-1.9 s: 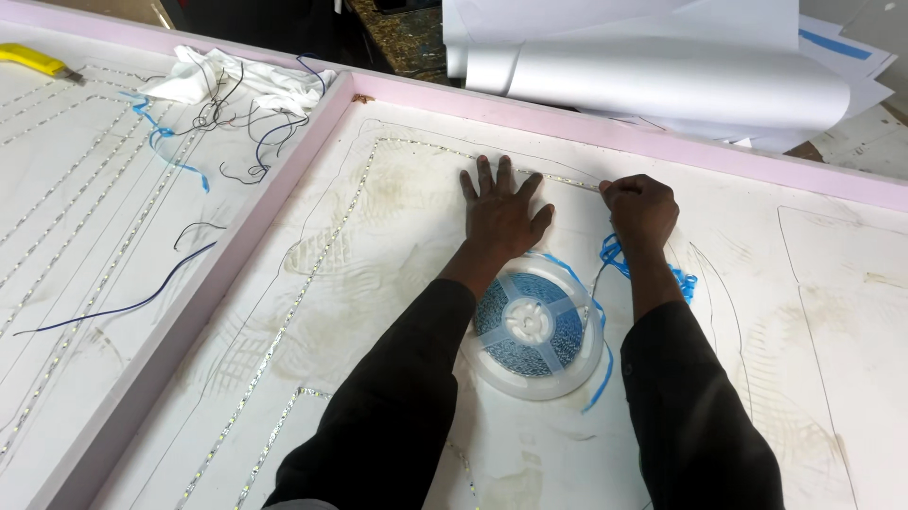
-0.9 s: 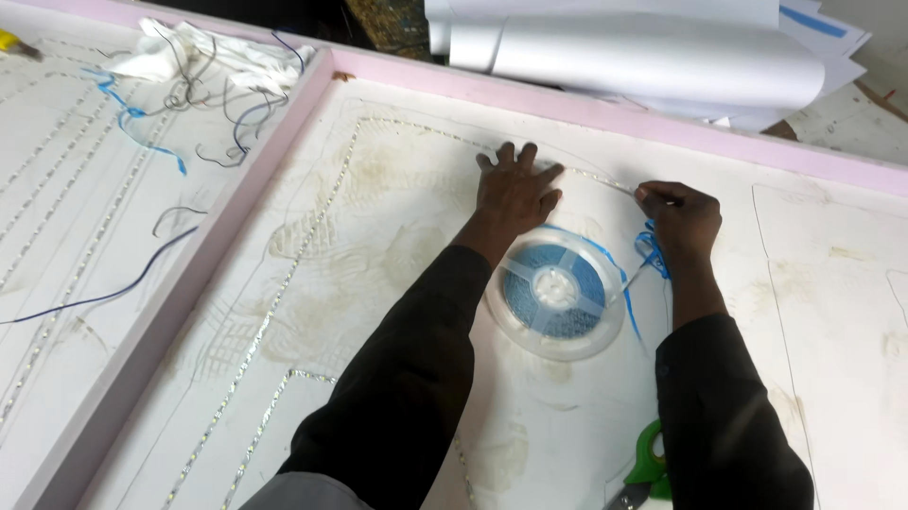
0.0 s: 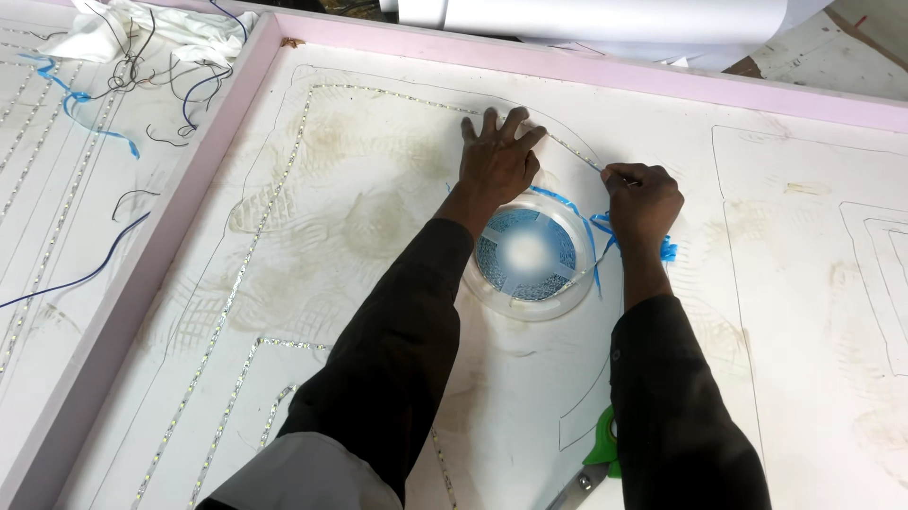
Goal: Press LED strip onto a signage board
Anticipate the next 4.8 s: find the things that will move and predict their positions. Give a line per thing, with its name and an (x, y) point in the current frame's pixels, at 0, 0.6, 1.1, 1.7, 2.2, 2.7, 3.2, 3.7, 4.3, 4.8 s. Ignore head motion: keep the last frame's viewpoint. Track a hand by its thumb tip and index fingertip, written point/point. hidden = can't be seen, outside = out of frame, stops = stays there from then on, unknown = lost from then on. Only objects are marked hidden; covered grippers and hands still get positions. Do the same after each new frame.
clear plastic LED strip reel: (526, 255) (526, 255) (526, 255) (526, 255) (526, 255) (526, 255) (526, 255) (526, 255) (544, 320) (534, 394)
white LED strip: (575, 150) (590, 168) (599, 192) (598, 200) (610, 199) (600, 207) (601, 217) (600, 245) (602, 249) (591, 236)
left hand: (531, 157)/(541, 133) (555, 169)/(568, 147) (568, 187)/(580, 166) (564, 182)/(574, 163) (564, 190)/(577, 164) (569, 195)/(583, 181) (572, 202)/(591, 193) (600, 233)/(593, 206) (604, 269)/(584, 204) (530, 312)/(512, 327)
right hand: (617, 174)/(616, 165) (624, 189)/(622, 181) (630, 219)/(630, 211) (627, 231)/(625, 222) (641, 231)/(642, 220) (621, 242)/(617, 231) (615, 251)/(611, 234) (611, 274)/(609, 251) (546, 356)/(555, 334) (573, 445)/(555, 444)

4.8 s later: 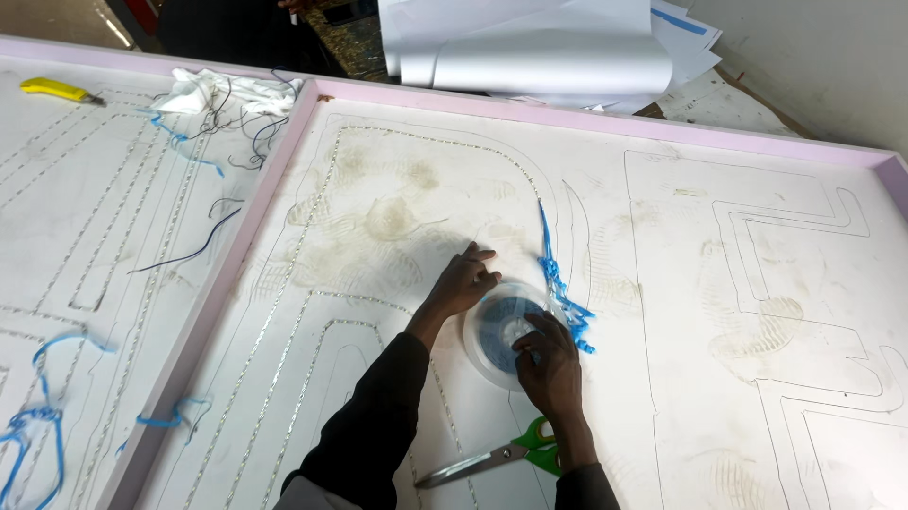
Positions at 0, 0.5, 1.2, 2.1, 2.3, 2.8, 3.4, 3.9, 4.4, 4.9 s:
clear plastic LED strip reel: (508, 334) (494, 433) (448, 480) stops
white LED strip: (541, 220) (541, 220) (514, 313) (533, 249) (535, 251) (537, 269) (542, 268) (535, 274) (533, 267) (547, 245)
tangled blue backing tape: (570, 309) (570, 309) (548, 289) (482, 378) (483, 375) (494, 380) (493, 380) (489, 381) stops
left hand: (502, 272)/(490, 286) (493, 353)/(482, 366) (500, 338)/(513, 324) (522, 232)/(545, 231) (531, 245)/(531, 243) (536, 305)/(542, 281) (529, 321)/(538, 312) (499, 307)/(510, 316) (530, 258)/(533, 250) (530, 213)/(540, 193)
right hand: (529, 350)/(517, 351) (489, 454)/(468, 451) (542, 304)/(568, 278) (481, 420)/(482, 422) (523, 316)/(525, 317) (553, 279)/(551, 258) (541, 255)/(540, 253) (539, 298)/(538, 288) (531, 355)/(510, 345) (542, 272)/(543, 280)

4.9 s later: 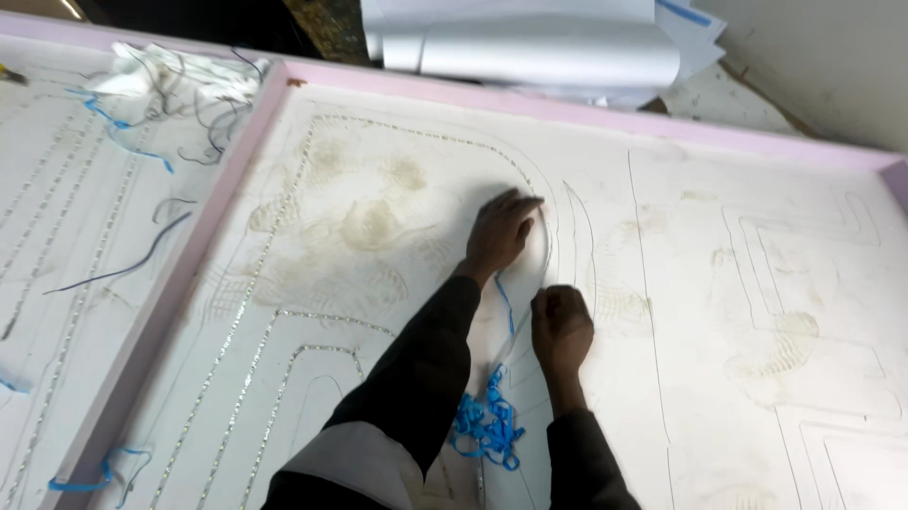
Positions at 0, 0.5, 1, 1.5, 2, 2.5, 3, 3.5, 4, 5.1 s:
white LED strip: (546, 255) (545, 249) (541, 257) (544, 263) (537, 281) (534, 311) (521, 334) (505, 343) (501, 351) (507, 351)
left hand: (531, 222)/(542, 200) (528, 220)/(541, 210) (539, 220)/(541, 208) (540, 232)/(542, 215) (543, 245)/(539, 235) (546, 285)/(539, 270) (544, 299)/(538, 290) (542, 302)/(538, 292) (538, 315)/(539, 292) (526, 343)/(538, 313)
right hand: (546, 292)/(546, 300) (557, 285)/(553, 278) (547, 290)/(543, 288) (547, 291)/(544, 290) (530, 321)/(533, 310) (529, 344)/(527, 336) (496, 376)/(493, 368) (462, 394)/(452, 381) (456, 397)/(444, 384) (457, 395)/(451, 390)

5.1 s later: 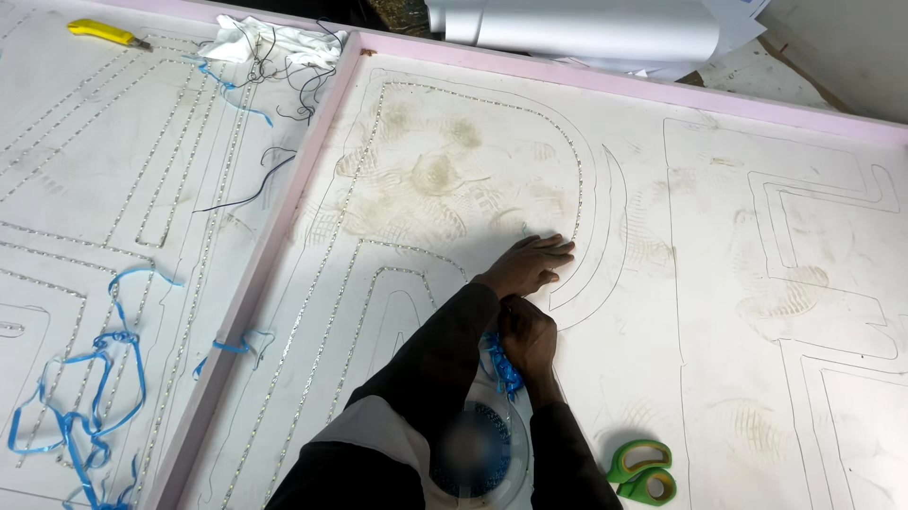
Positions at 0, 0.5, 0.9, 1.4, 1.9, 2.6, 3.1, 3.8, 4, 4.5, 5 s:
white LED strip: (546, 280) (537, 288) (539, 300) (541, 305) (529, 310) (509, 305) (510, 314) (525, 351) (534, 363) (517, 337) (506, 332)
tangled blue backing tape: (502, 366) (502, 366) (502, 366) (510, 374) (497, 390) (473, 336) (483, 334) (514, 470) (549, 499) (547, 481) (500, 489)
left hand: (560, 279)/(572, 255) (523, 304)/(533, 268) (527, 317)/(517, 298) (542, 330)/(540, 324) (508, 319)/(515, 339) (470, 328)/(469, 325) (472, 347)/(469, 359) (523, 412)/(543, 424) (556, 445)/(576, 446) outside/(534, 500) (473, 366)/(487, 358)
right hand: (506, 307)/(501, 303) (523, 319)/(520, 309) (549, 303)/(557, 277) (548, 301)/(540, 284) (544, 307)/(539, 285) (543, 310)/(538, 288) (541, 321)/(532, 292) (540, 322)/(529, 298) (538, 320)/(527, 300) (538, 322)/(529, 298) (520, 361)/(521, 351)

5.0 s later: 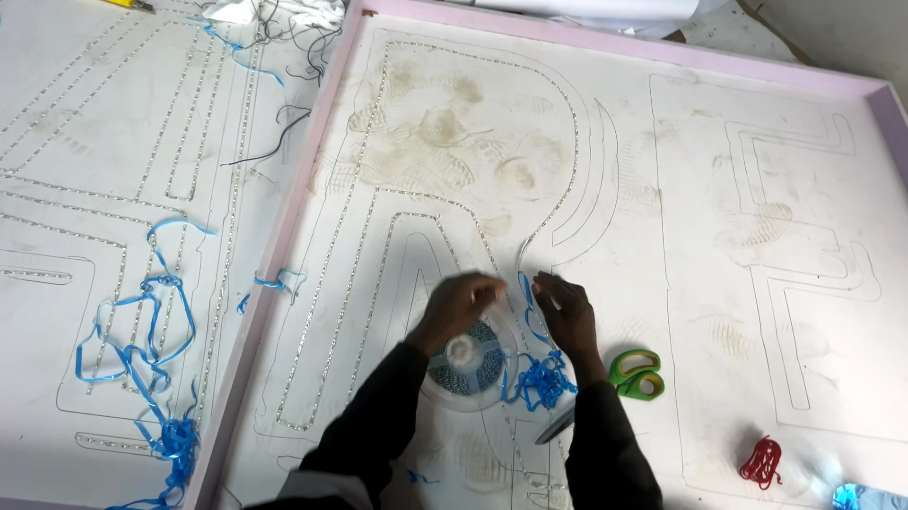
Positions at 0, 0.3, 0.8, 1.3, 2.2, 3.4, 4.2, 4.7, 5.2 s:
clear plastic LED strip reel: (464, 356) (464, 356) (464, 356) (464, 356) (464, 356) (464, 356) (464, 356) (464, 356) (525, 375)
white LED strip: (521, 262) (524, 271) (533, 283) (539, 300) (556, 299) (538, 299) (578, 295) (581, 314) (570, 291)
tangled blue backing tape: (539, 380) (539, 380) (539, 380) (561, 439) (575, 465) (650, 437) (654, 445) (624, 453) (585, 416)
left hand: (495, 289)/(507, 282) (519, 233)/(525, 225) (537, 234)/(543, 229) (537, 233)/(544, 230) (536, 234)/(543, 229) (537, 234)/(545, 228) (535, 231)/(544, 226) (536, 229)/(547, 223) (530, 236)/(545, 226)
right hand: (535, 285)/(534, 279) (524, 315)/(524, 310) (543, 330)/(533, 332) (553, 402)/(542, 407) (595, 399)/(589, 406) outside (631, 350)/(630, 344) (657, 431)/(657, 425) (522, 405)/(539, 391)

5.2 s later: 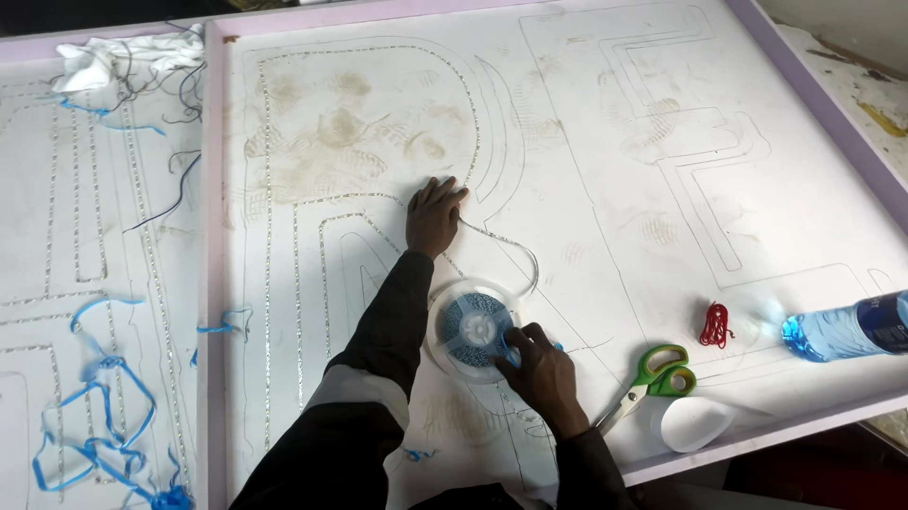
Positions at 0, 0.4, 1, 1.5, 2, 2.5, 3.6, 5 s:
clear plastic LED strip reel: (477, 329) (580, 348) (586, 369) stops
white LED strip: (511, 244) (506, 260) (501, 255) (467, 261) (461, 257) (465, 266) (484, 269) (503, 275)
tangled blue backing tape: (553, 348) (653, 336) (608, 298) stops
left hand: (457, 206)/(468, 192) (457, 206)/(467, 192) (447, 214)/(461, 194) (461, 204)/(460, 199) (458, 209)/(460, 203) (456, 213)/(458, 214) (462, 224)/(455, 221) (483, 243)/(465, 232)
right hand: (496, 361)/(507, 342) (662, 349)/(648, 323) (548, 287)/(547, 287) (476, 326)/(478, 326) (463, 319)/(464, 317) (489, 320)/(491, 337) (524, 320)/(514, 316) (547, 318)/(533, 307)

